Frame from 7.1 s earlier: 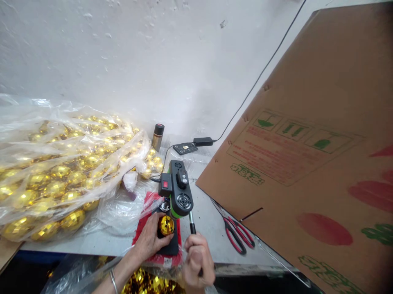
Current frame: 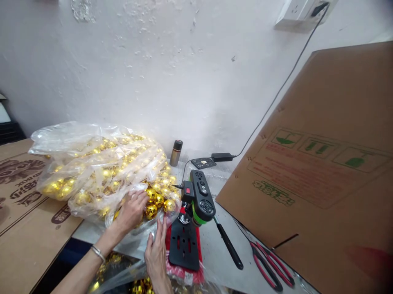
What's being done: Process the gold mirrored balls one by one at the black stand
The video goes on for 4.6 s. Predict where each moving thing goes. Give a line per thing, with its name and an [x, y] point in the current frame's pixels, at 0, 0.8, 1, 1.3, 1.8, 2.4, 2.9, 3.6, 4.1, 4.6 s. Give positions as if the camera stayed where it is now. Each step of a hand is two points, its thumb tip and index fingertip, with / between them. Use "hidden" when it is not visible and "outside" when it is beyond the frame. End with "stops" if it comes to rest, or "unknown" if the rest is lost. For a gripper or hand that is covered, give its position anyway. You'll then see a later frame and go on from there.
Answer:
gold mirrored ball: hidden [164, 230] [172, 236] [175, 236] [179, 236] [185, 239] [185, 242] [186, 241] stops
black-handled drill press lever: [229, 245] [229, 245] [229, 245] [229, 245] [229, 245] [232, 248] [220, 257] [220, 258] [219, 258] [230, 248]
left hand: [139, 203]/[149, 199] [163, 222]/[165, 219] [174, 241]/[170, 222] [178, 240]/[175, 223] [180, 245]/[183, 227] [189, 250]/[188, 231] stops

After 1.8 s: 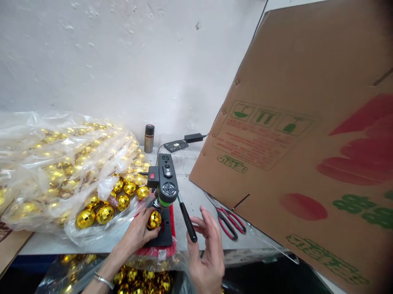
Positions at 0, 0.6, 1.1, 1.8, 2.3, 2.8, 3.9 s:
gold mirrored ball: [154, 220] [161, 220] [161, 223] [162, 222] [162, 220] [163, 220] hidden
gold mirrored ball: [122, 202] [122, 202] [122, 202] [122, 202] [122, 202] [122, 202] [149, 216]
black-handled drill press lever: [188, 221] [190, 223] [184, 232] [184, 232] [185, 232] [191, 222] [189, 219]
left hand: [156, 227]/[158, 210] [165, 229]/[163, 212] [163, 230]/[164, 216] [163, 230]/[164, 215] [163, 229]/[163, 213] [164, 230]/[163, 213] [152, 216]/[149, 207]
right hand: [192, 234]/[201, 214] [184, 228]/[180, 213] [183, 236]/[174, 242] [187, 235]/[175, 243] [186, 234]/[175, 241] [186, 215]/[179, 229] [187, 204]/[179, 225]

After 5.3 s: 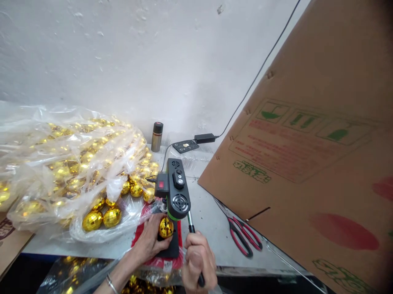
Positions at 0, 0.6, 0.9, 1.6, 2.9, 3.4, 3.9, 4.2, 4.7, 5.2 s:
gold mirrored ball: [165, 227] [166, 227] [167, 226] [161, 238] hidden hidden hidden hidden hidden hidden
gold mirrored ball: [149, 195] [149, 195] [149, 195] [149, 195] [150, 192] [153, 229] [162, 228] [166, 227] stops
black-handled drill press lever: [195, 252] [194, 252] [194, 245] [200, 244] [198, 250] [203, 245] [202, 248] [201, 248] [195, 252] [195, 253]
left hand: [165, 236]/[168, 219] [166, 237]/[169, 219] [167, 237]/[169, 217] [166, 243]/[162, 223] [158, 194]/[154, 187] [156, 227]/[154, 216] [163, 232]/[163, 215] [168, 232]/[165, 217] [166, 236]/[167, 221] [166, 237]/[166, 222]
right hand: [194, 250]/[182, 260] [197, 253]/[181, 261] [196, 250]/[180, 262] [198, 229]/[185, 243] [196, 235]/[185, 251] [199, 228]/[190, 253] [198, 233]/[188, 254] [198, 236]/[189, 257] [195, 252]/[181, 261] [197, 255]/[181, 264]

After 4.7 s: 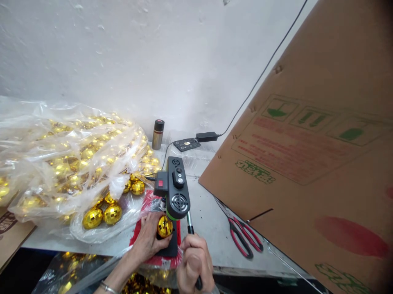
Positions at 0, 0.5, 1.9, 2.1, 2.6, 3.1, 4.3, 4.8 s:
gold mirrored ball: [165, 226] [165, 226] [158, 242] [155, 256] hidden hidden hidden hidden
gold mirrored ball: [138, 188] [138, 188] [138, 188] [138, 186] [142, 213] [161, 225] [165, 225] [166, 225]
black-handled drill press lever: [194, 253] [194, 253] [201, 252] [199, 251] [202, 249] [201, 250] [194, 252] [195, 250]
left hand: [165, 234]/[166, 219] [165, 235]/[166, 220] [151, 232]/[151, 212] [142, 192]/[141, 183] [145, 211]/[142, 200] [161, 231]/[160, 215] [165, 233]/[165, 216] [166, 232]/[167, 216]
right hand: [194, 253]/[180, 261] [195, 256]/[179, 265] [200, 237]/[187, 260] [197, 241]/[185, 262] [198, 235]/[188, 258] [197, 238]/[185, 258] [194, 253]/[180, 261] [193, 253]/[180, 259]

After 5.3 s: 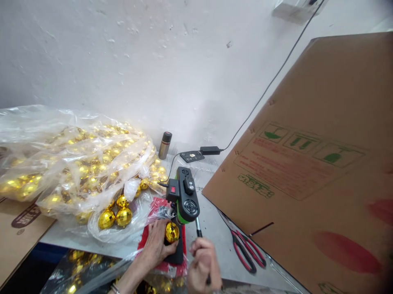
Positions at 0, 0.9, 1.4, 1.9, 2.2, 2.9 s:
gold mirrored ball: [123, 216] [142, 217] [159, 225] [168, 229] [172, 233] [171, 233]
black-handled drill press lever: [203, 255] [209, 250] [210, 249] [209, 250] [209, 252] [203, 256]
left hand: [172, 242]/[172, 224] [145, 214]/[144, 206] [161, 223]/[157, 216] [171, 237]/[167, 219] [173, 242]/[173, 224] [171, 243]/[172, 226]
right hand: [205, 250]/[193, 261] [206, 238]/[196, 250] [208, 236]/[199, 256] [206, 239]/[198, 257] [205, 243]/[196, 259] [203, 256]/[189, 265]

